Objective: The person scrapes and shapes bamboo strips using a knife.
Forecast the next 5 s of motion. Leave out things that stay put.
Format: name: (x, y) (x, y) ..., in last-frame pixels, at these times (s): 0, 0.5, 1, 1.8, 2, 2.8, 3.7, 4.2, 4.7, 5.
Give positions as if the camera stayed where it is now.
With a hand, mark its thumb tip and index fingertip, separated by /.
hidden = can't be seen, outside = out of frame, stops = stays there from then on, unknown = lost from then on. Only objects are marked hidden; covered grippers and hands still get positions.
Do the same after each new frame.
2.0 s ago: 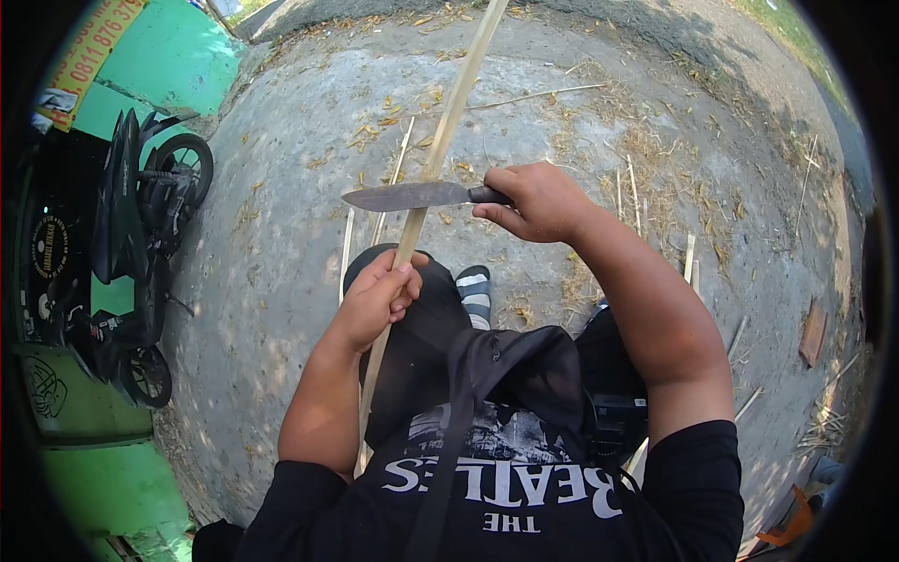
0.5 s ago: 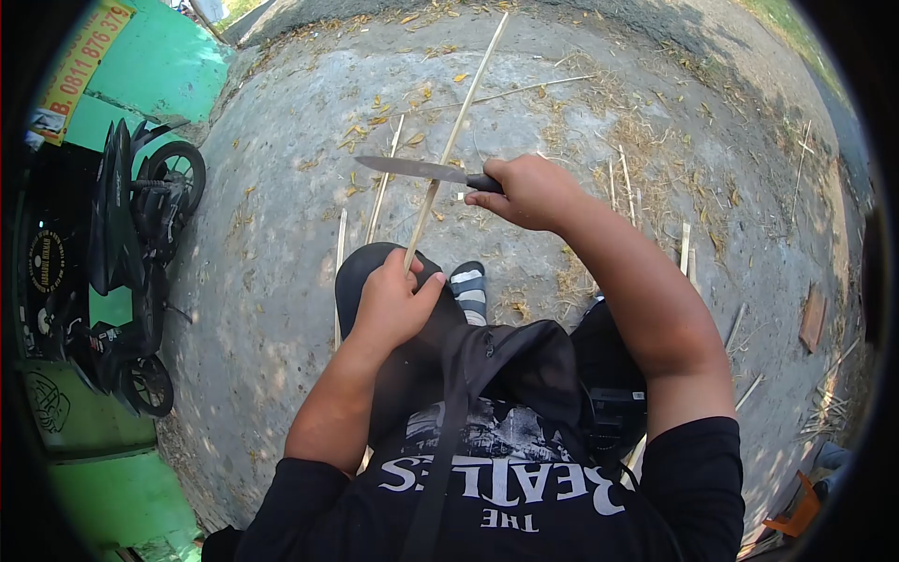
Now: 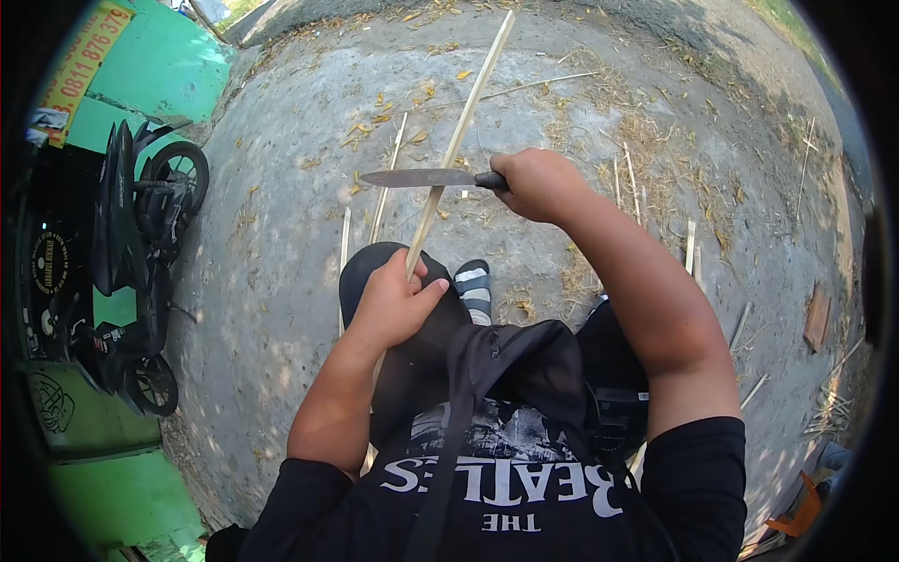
knife with black handle: (435, 177) (437, 149) (421, 163) (410, 196) (418, 183) (419, 183) (416, 184) (440, 158) (422, 169) (435, 156)
left hand: (442, 284)/(417, 277) (438, 278)/(416, 273) (439, 283)/(415, 275) (439, 287)/(414, 273) (438, 287)/(414, 275) (439, 292)/(415, 280) (438, 296)/(414, 281) stops
right hand: (499, 189)/(505, 184) (486, 186)/(501, 167) (467, 196)/(489, 190) (458, 214)/(480, 205) (463, 202)/(486, 195) (471, 196)/(496, 192) (471, 196)/(494, 191) (482, 184)/(503, 180) (474, 190)/(499, 186) (478, 184)/(500, 181)

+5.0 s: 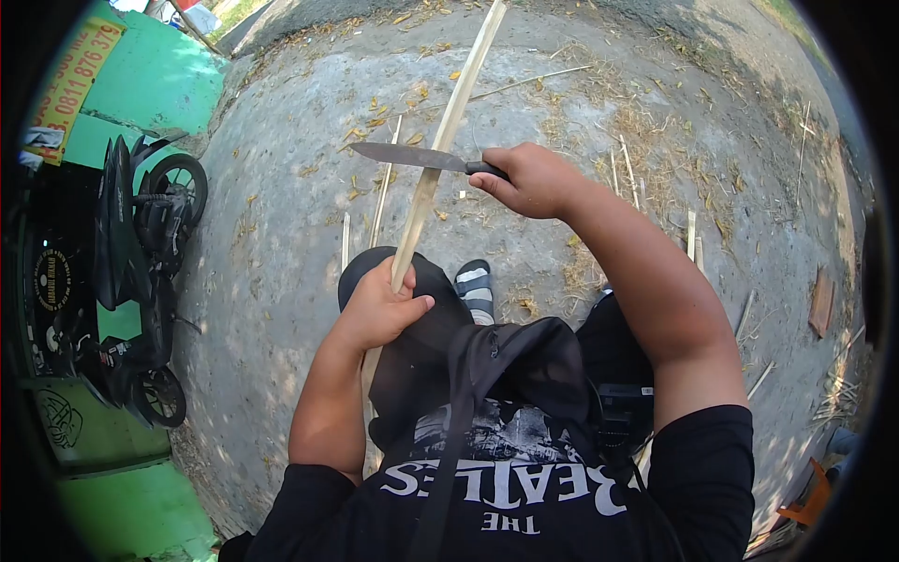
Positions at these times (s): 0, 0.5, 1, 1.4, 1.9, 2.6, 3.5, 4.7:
knife with black handle: (427, 159) (410, 182) (455, 134) (452, 133) (417, 168) (394, 229) (440, 155) (412, 171)
long flat bamboo strip: (412, 229) (419, 229) (420, 230) (419, 229) (414, 232) (405, 258) (409, 248) (394, 246)
left hand: (431, 303)/(411, 286) (433, 300)/(414, 285) (432, 303)/(412, 288) (431, 303)/(412, 289) (425, 315)/(405, 300) (410, 351)/(391, 336) (402, 357)/(388, 347) (390, 357)/(380, 352)
right hand: (472, 185)/(494, 180) (465, 194)/(493, 187) (486, 165)/(512, 166) (486, 167)/(512, 170) (475, 183)/(501, 176) (452, 222)/(479, 204) (474, 186)/(503, 183) (457, 203)/(486, 196)

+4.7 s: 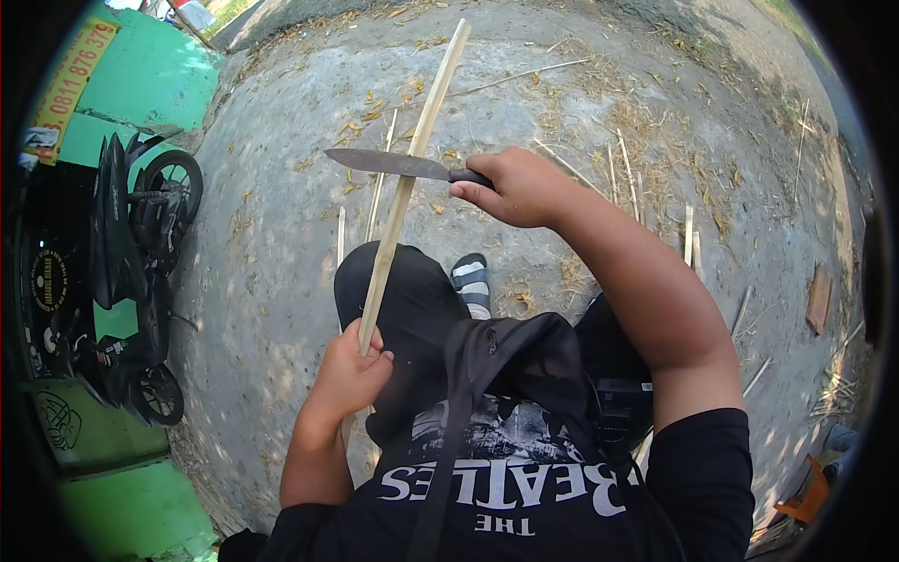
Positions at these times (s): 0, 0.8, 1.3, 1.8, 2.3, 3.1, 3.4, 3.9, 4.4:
knife with black handle: (407, 164) (385, 229) (391, 199) (423, 173) (415, 166) (385, 218) (436, 132) (410, 156) (377, 252)
long flat bamboo strip: (389, 240) (393, 250) (389, 245) (400, 245) (391, 245) (407, 252) (400, 250) (377, 238) (396, 231)
left hand: (386, 353)/(375, 348) (380, 355)/(371, 350) (375, 358)/(367, 353) (394, 350)/(371, 354) (369, 330)/(368, 354) (386, 337)/(379, 354) (371, 350)/(369, 367) (363, 327)/(366, 347) (368, 332)/(368, 350)
right hand: (454, 197)/(482, 189) (438, 235)/(470, 217) (451, 208)/(481, 197) (460, 195)/(490, 187) (464, 189)/(489, 182) (446, 208)/(479, 198) (487, 161)/(511, 161) (462, 191)/(487, 182) (440, 236)/(469, 215)

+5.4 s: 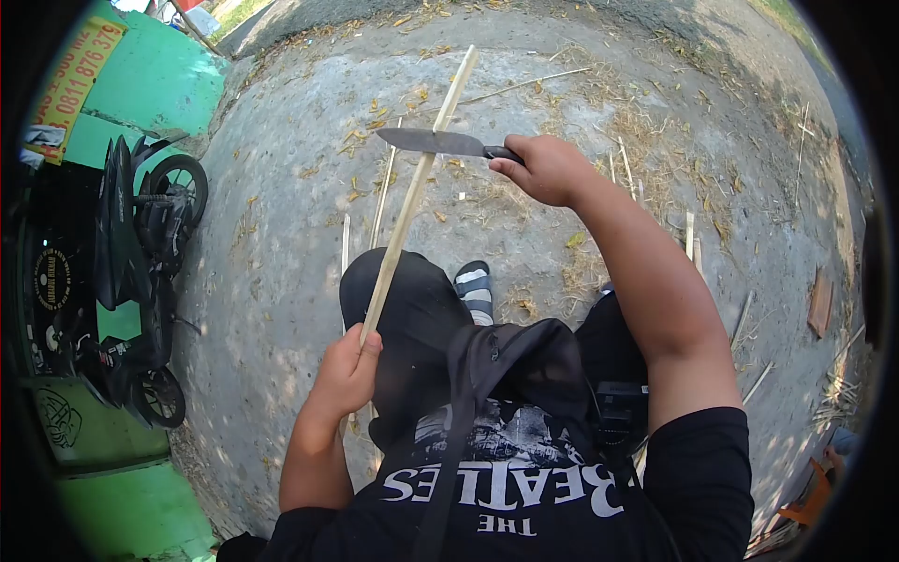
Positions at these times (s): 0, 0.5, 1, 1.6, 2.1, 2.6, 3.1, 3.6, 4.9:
knife with black handle: (448, 142) (444, 154) (433, 149) (399, 211) (409, 184) (438, 138) (463, 157) (441, 147) (507, 94)
long flat bamboo strip: (395, 246) (401, 247) (393, 239) (391, 243) (389, 243) (387, 244) (377, 252) (383, 247) (415, 256)
left hand: (375, 331)/(376, 351) (373, 339)/(373, 355) (370, 344)/(371, 360) (357, 353)/(359, 369) (359, 364)/(358, 375) (355, 364)/(353, 371) (340, 373)/(339, 381) (339, 376)/(335, 388) (336, 388)/(331, 399)
right hand: (486, 187)/(511, 181) (479, 175)/(504, 178) (475, 183)/(500, 184) (456, 218)/(483, 206) (468, 187)/(491, 188) (477, 180)/(501, 183) (498, 174)/(521, 178) (482, 181)/(506, 180) (525, 131)/(542, 149)

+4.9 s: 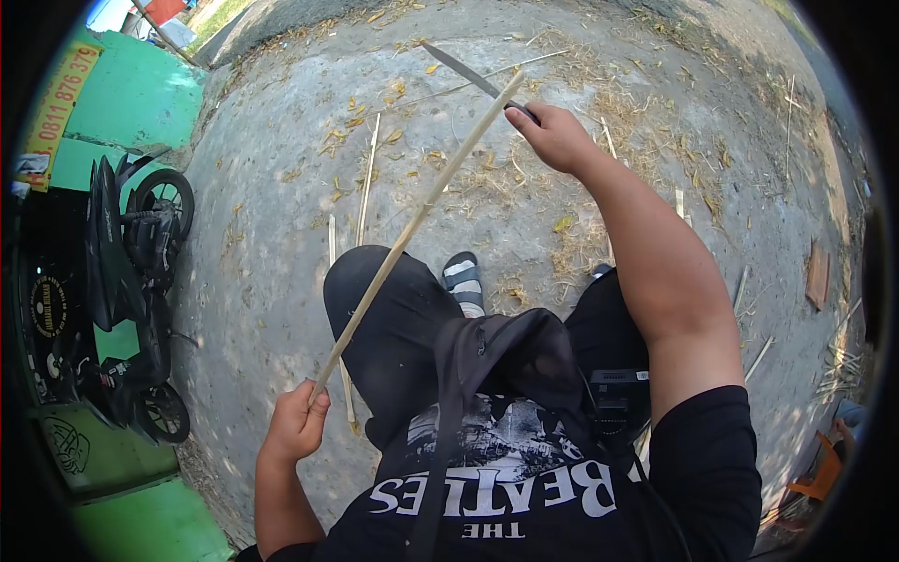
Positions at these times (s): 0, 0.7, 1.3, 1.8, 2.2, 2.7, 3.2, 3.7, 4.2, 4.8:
knife with black handle: (478, 80) (429, 102) (422, 119) (434, 103) (543, 29) (530, 29) (525, 17) (626, 7) (531, 15) (573, 15)
long flat bamboo strip: (395, 253) (377, 230) (375, 240) (366, 230) (392, 243) (406, 246) (399, 244) (362, 241) (418, 206) (452, 228)
left hand: (325, 392)/(322, 403) (341, 352)/(347, 371) (331, 374)/(336, 395) (322, 370)/(321, 387) (326, 375)/(321, 385) (335, 376)/(330, 385) (338, 375)/(333, 385) (327, 385)/(328, 397) (392, 309)/(401, 327) (361, 404)/(340, 383)
right hand: (498, 116)/(518, 134) (478, 131)/(504, 131) (480, 124)/(507, 129) (486, 117)/(512, 124) (519, 70)/(526, 86) (507, 96)/(528, 93) (493, 95)/(510, 93) (561, 55)/(581, 63) (480, 79)/(493, 93) (514, 73)/(540, 82)

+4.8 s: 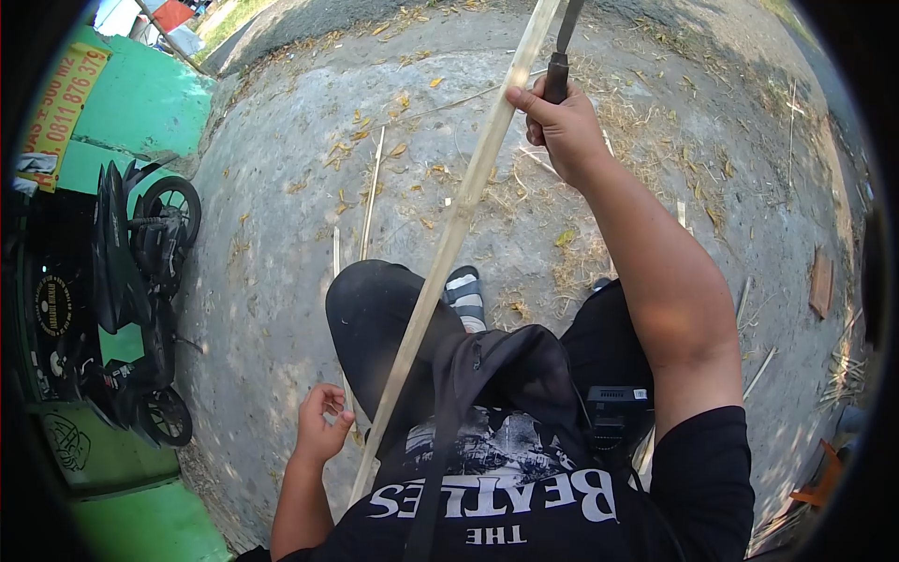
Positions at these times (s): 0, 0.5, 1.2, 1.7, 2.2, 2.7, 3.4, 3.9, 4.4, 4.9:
knife with black handle: (566, 31) (564, 36) (390, 255) (394, 220) (380, 232) (385, 241) (374, 256) (370, 264) (374, 263) (385, 251)
long flat bamboo strip: (448, 246) (444, 241) (398, 231) (389, 237) (385, 248) (391, 258) (394, 234) (401, 239) stops
left hand: (360, 414)/(340, 394) (371, 433)/(369, 435) (365, 375)/(378, 393) (397, 361)/(379, 366) (402, 368)/(379, 364) (402, 374)/(379, 367) (413, 346)/(388, 333) (416, 344)/(395, 335) (422, 338)/(400, 333) (424, 336)/(399, 333)
right hand: (509, 92)/(535, 100) (522, 87)/(538, 102) (434, 255)/(465, 241) (430, 232)/(460, 228) (421, 250)/(454, 237) (427, 235)/(455, 229) (425, 254)/(455, 238) (410, 267)/(445, 250) (413, 273)/(453, 255) (428, 250)/(467, 238)

